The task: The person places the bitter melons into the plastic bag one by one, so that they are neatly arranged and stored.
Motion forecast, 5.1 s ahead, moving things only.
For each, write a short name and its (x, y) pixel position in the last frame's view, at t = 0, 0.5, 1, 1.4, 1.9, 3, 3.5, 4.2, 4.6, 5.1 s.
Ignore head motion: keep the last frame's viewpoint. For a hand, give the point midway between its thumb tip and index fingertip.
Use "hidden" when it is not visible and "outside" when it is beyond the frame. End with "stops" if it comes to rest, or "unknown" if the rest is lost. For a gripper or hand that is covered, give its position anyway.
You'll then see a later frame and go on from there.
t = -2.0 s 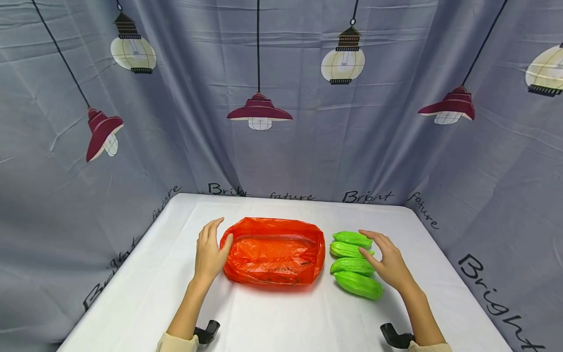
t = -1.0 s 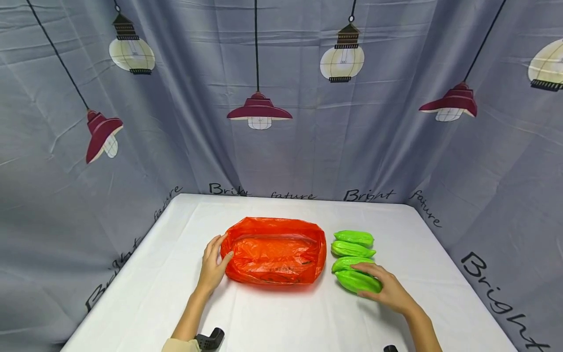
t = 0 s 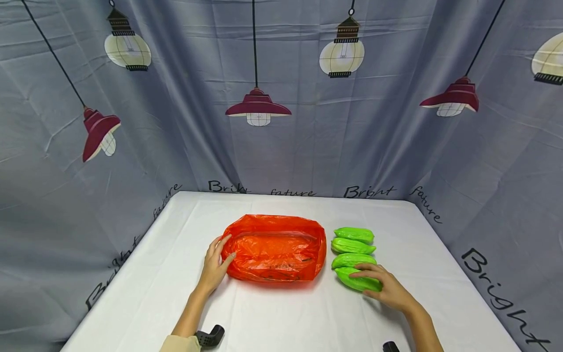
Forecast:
green bitter melon: (359, 281) (359, 281) (359, 280) (354, 279) (342, 270) (311, 235) (285, 228) (257, 232) (246, 240) (244, 247)
right hand: (363, 286) (364, 287) (364, 286) (358, 284) (349, 270) (320, 234) (293, 227) (263, 229) (251, 236) (248, 243)

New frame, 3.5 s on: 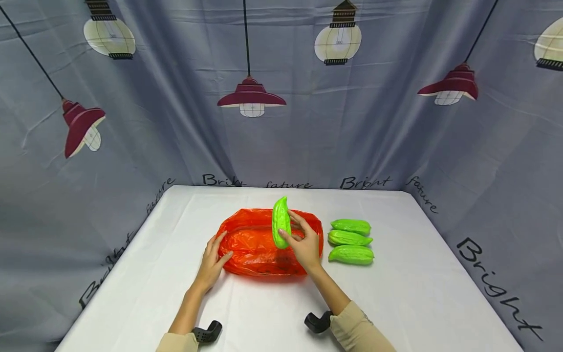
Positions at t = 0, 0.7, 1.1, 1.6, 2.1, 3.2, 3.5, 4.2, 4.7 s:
green bitter melon: (281, 224) (253, 228) (242, 236) (239, 243) stops
right hand: (290, 222) (259, 224) (247, 231) (244, 238) (240, 241) (244, 238) (250, 237) (293, 225) (332, 238)

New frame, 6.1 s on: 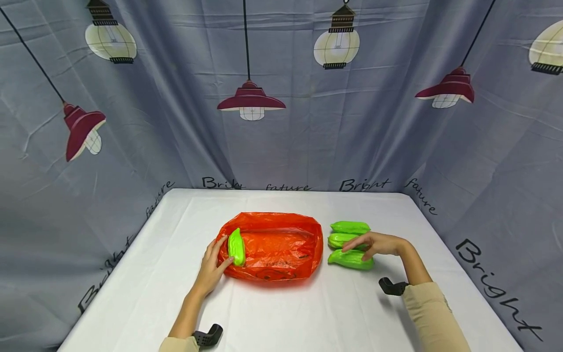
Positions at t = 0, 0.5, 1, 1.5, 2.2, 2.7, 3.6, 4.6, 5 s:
green bitter melon: (351, 259) (351, 263) (350, 264) (346, 266) (343, 253) (329, 235) (273, 231) (251, 244) (250, 247)
right hand: (360, 258) (360, 264) (358, 265) (352, 264) (352, 253) (337, 238) (278, 233) (255, 242) (254, 244)

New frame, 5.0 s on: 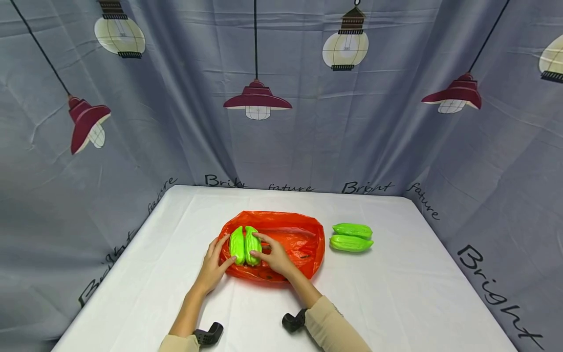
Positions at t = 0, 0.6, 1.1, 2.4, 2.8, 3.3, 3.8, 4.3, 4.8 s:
right hand: (257, 243) (257, 244) (256, 246) (264, 243) (280, 241) (325, 229) (351, 224) (353, 231) (352, 238)

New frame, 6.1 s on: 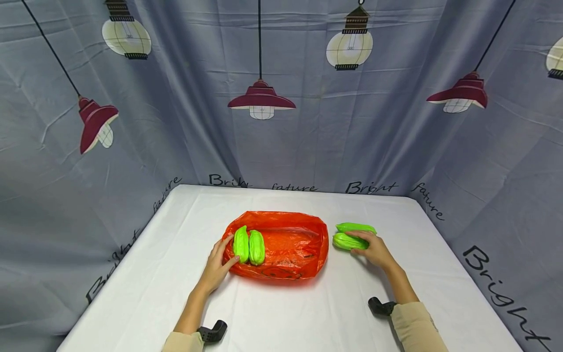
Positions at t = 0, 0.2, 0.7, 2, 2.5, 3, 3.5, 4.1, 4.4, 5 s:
green bitter melon: (353, 242) (353, 242) (352, 241) (322, 225) (292, 232) (276, 236) (273, 243) stops
right hand: (355, 243) (355, 244) (356, 240) (328, 224) (297, 230) (281, 233) (278, 237) stops

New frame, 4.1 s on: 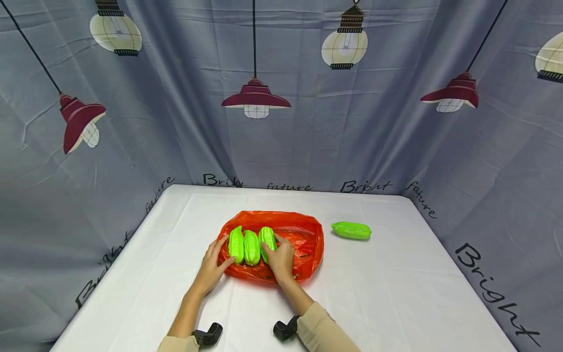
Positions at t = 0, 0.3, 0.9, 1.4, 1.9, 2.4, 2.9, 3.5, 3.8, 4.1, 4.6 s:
right hand: (273, 238) (273, 239) (272, 239) (273, 238) (274, 235) (287, 223) (328, 210) (355, 211) (354, 217) (354, 221) (353, 226)

